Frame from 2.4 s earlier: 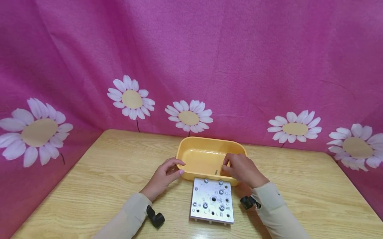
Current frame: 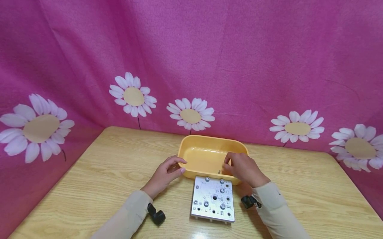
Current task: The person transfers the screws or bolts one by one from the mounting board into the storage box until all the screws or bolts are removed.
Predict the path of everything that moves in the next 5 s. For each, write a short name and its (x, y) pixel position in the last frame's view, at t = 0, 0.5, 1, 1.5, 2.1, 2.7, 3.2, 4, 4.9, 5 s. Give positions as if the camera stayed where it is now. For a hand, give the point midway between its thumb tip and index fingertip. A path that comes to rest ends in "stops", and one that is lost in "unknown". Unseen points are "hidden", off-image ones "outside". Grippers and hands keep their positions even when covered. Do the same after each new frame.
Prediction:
right hand: (225, 164) (225, 162) (222, 163) (218, 168) (206, 184) (201, 195) (199, 199) stops

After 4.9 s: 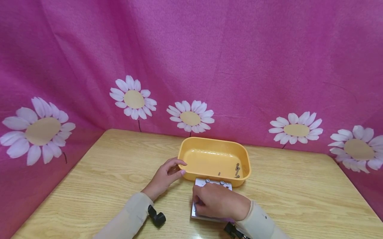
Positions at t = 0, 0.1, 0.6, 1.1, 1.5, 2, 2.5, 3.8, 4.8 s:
small silver screw: hidden hidden hidden hidden (195, 202) (195, 199) (198, 191) (210, 177) (219, 171)
right hand: (198, 201) (197, 202) (197, 202) (198, 200) (198, 198) (198, 193) (204, 185) (216, 172) (223, 164)

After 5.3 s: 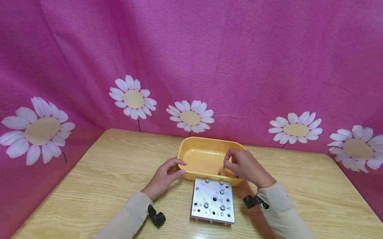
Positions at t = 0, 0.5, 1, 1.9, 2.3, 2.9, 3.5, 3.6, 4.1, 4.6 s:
right hand: (227, 161) (228, 161) (227, 163) (226, 164) (226, 164) (226, 163) (227, 162) (226, 162) (223, 161) (215, 167)

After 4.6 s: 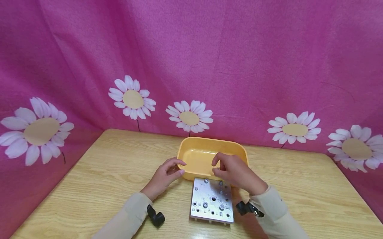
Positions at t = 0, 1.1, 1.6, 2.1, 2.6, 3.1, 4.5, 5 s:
right hand: (215, 167) (200, 187) (200, 188) (198, 187) (199, 186) (199, 186) (201, 183) (201, 181)

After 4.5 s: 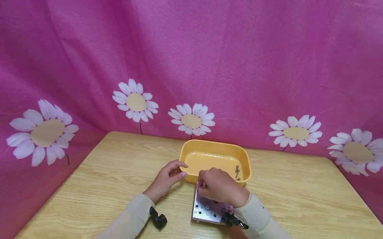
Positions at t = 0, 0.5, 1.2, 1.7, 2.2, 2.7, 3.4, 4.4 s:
small silver screw: (199, 188) (200, 187) (204, 184) (209, 180) (214, 174) (219, 170) (225, 167) (229, 169)
right hand: (203, 185) (203, 183) (208, 178) (215, 174) (219, 170) (225, 167) (230, 164) (233, 164)

